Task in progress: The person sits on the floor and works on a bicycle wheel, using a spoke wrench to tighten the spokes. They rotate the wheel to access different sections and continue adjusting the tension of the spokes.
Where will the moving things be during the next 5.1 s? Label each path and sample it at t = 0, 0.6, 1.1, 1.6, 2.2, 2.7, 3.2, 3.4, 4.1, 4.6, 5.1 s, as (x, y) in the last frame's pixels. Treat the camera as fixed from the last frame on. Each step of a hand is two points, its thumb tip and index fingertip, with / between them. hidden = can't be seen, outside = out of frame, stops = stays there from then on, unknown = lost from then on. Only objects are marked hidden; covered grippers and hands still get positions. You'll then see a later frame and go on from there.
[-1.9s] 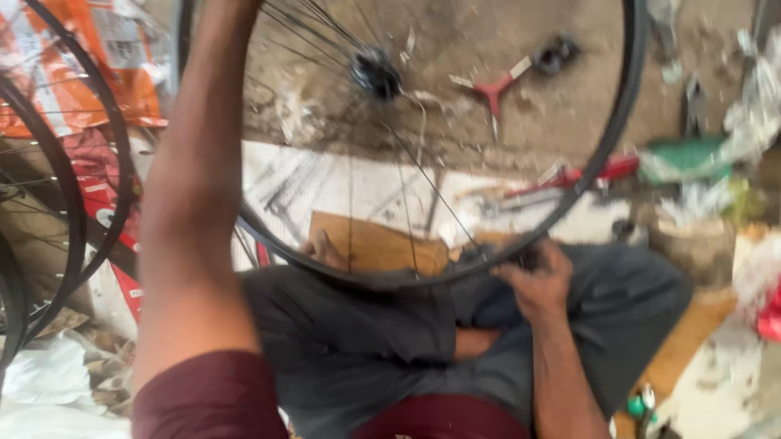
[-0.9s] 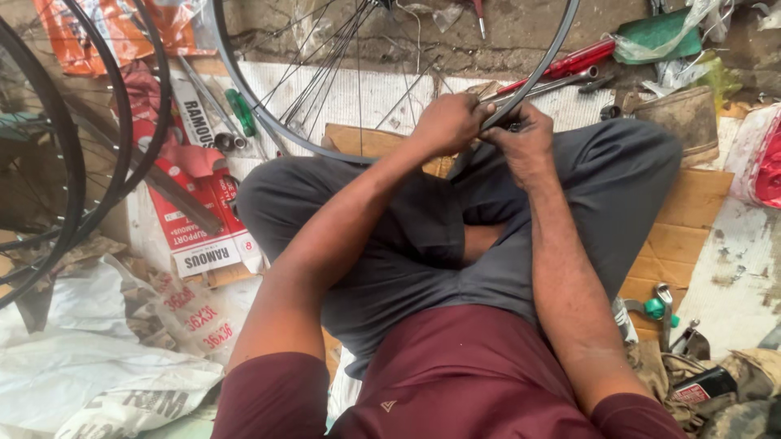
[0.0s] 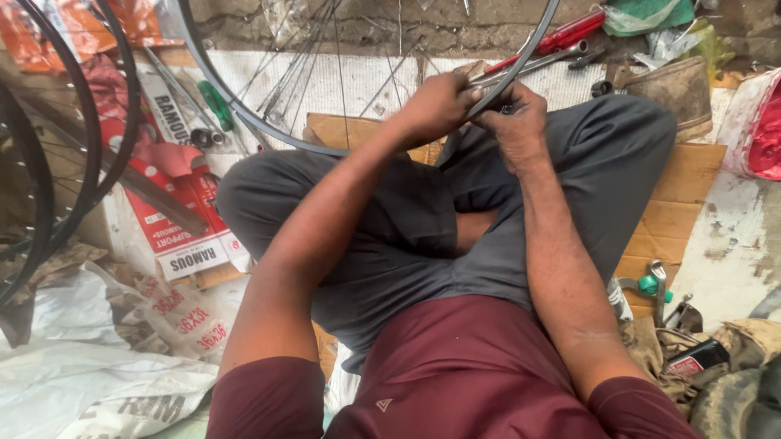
black spoked bicycle wheel: (364, 27) (365, 20) (366, 19) outside outside outside outside outside outside outside outside
left hand: (477, 92)/(466, 98) (478, 95)/(466, 99) (484, 93)/(464, 104) (432, 122)/(421, 129) (375, 55)/(374, 48) outside (366, 24)/(353, 6) (368, 26)/(358, 12) (365, 23)/(364, 24) (362, 16)/(358, 7) outside
right hand: (474, 108)/(483, 100) (473, 107)/(482, 99) (475, 109)/(483, 105) (510, 82)/(506, 90) (452, 75)/(452, 74) (396, 16)/(406, 6) outside outside outside outside (380, 42)/(396, 59)

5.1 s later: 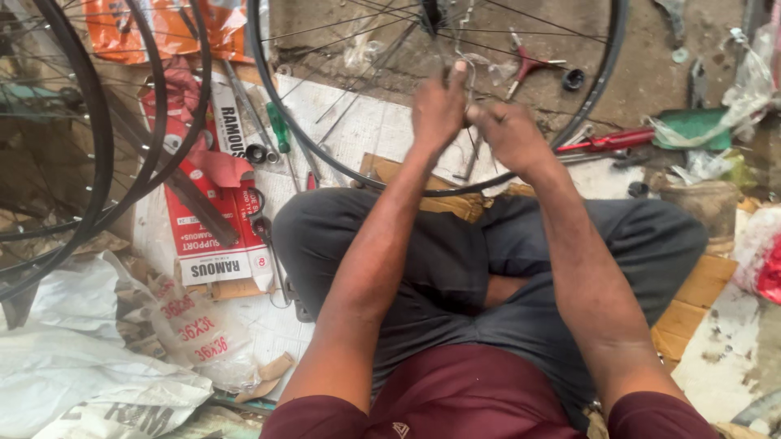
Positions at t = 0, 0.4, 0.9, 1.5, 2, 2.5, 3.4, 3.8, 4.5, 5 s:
black spoked bicycle wheel: (432, 22) (440, 22) (465, 51) (453, 89) (457, 97) (441, 98) (436, 100) (440, 96) (442, 92) (442, 86)
left hand: (461, 62)/(451, 63) (464, 84)/(468, 87) (491, 182)/(483, 177) (531, 155)/(517, 151) (526, 170)/(512, 166) (528, 144)/(519, 146) (531, 142)/(519, 146) (537, 154)/(513, 156) (536, 166)/(521, 169) (538, 165)/(530, 164)
right hand: (470, 113)/(478, 129) (573, 157)/(563, 165) (633, 169)/(627, 157) (596, 178)/(594, 174) (575, 174)/(585, 170) (555, 185)/(560, 178) (528, 182)/(542, 180) (531, 176)/(552, 176) (524, 180)/(547, 171) (534, 184)/(546, 172)

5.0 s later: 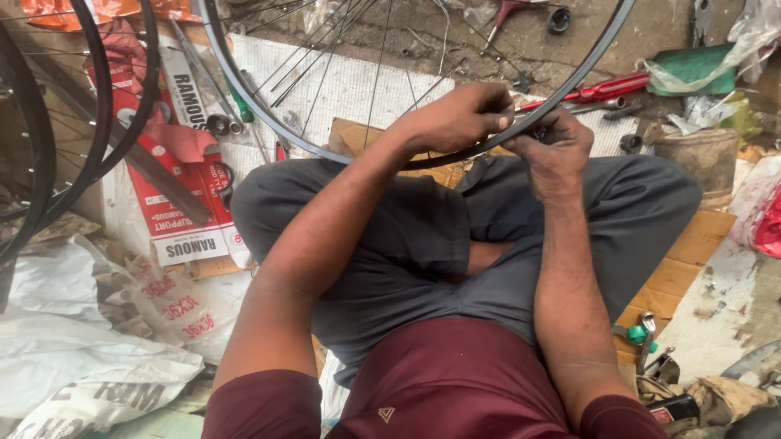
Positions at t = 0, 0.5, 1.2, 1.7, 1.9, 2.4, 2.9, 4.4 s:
black spoked bicycle wheel: (403, 30) (407, 13) outside (412, 0) (407, 4) outside outside outside
left hand: (512, 116)/(506, 115) (501, 96)/(489, 100) (521, 117)/(508, 116) (503, 97)/(489, 104) (502, 98)/(487, 103) (519, 107)/(498, 117) (515, 112)/(506, 111) (521, 101)/(501, 110)
right hand: (510, 138)/(522, 123) (515, 135)/(530, 125) (510, 136)/(524, 120) (508, 136)/(525, 122) (508, 133)/(525, 120) (504, 129)/(523, 117) (510, 130)/(524, 114) (516, 119)/(528, 110)

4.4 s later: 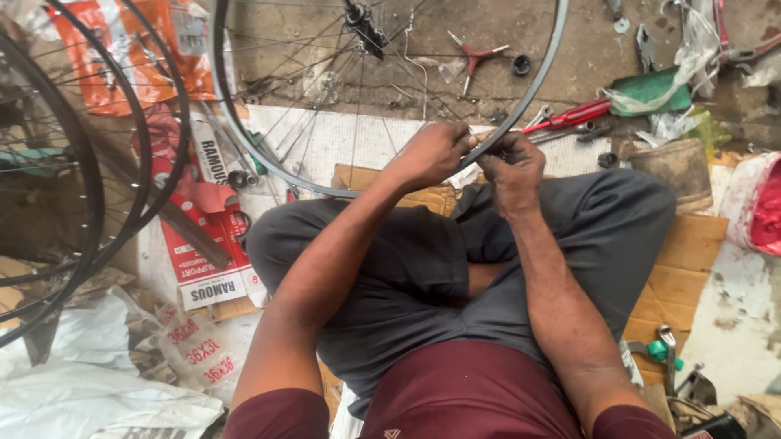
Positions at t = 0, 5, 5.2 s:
black spoked bicycle wheel: (369, 34) (394, 63) (393, 63)
left hand: (480, 138)/(467, 147) outside/(247, 1) outside
right hand: (480, 153)/(489, 145) (444, 149)/(466, 161) (444, 149)/(467, 162)

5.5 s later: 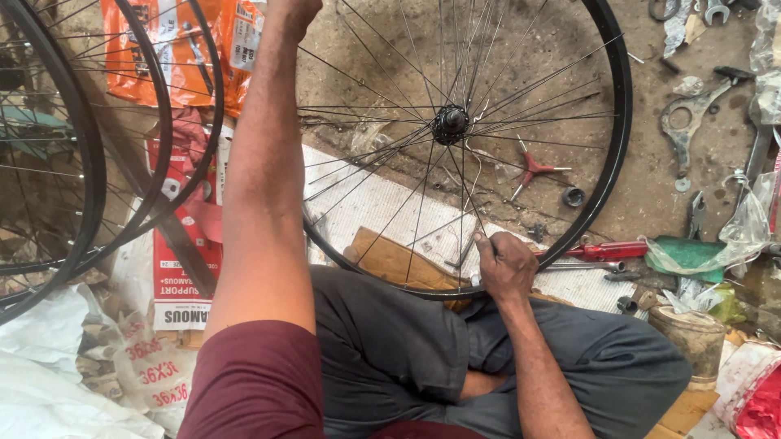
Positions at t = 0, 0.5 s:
left hand: (323, 7)/(316, 10) (302, 21)/(293, 17)

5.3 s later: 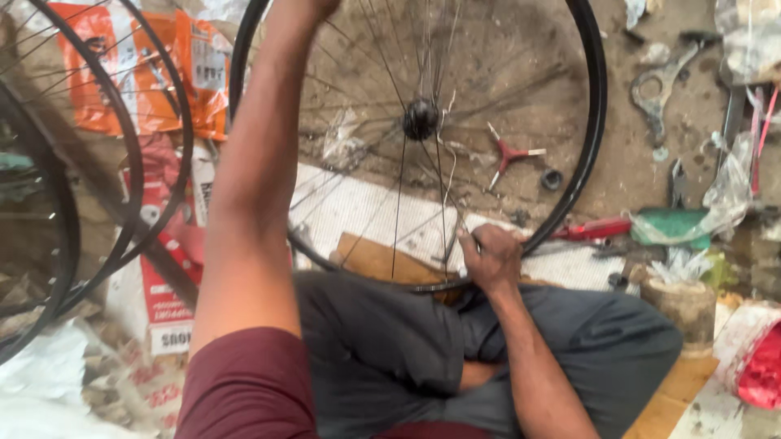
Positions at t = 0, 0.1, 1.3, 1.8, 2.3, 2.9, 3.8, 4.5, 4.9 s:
black spoked bicycle wheel: (421, 119) (414, 117) (393, 159) (395, 167) (402, 154) (395, 179) (389, 135) (381, 105) (398, 98)
handful of small silver spoke nipples: hidden hidden (570, 273) (572, 257) (569, 245) (563, 237) (559, 225) (548, 232) (547, 235)
right hand: (459, 234)/(474, 244) (457, 230)/(473, 237) (585, 254)/(586, 246) (600, 246)/(583, 244) (592, 232)/(590, 223) (593, 219)/(583, 216) (574, 207)/(578, 202) (564, 206)/(563, 203) (559, 210)/(557, 211)

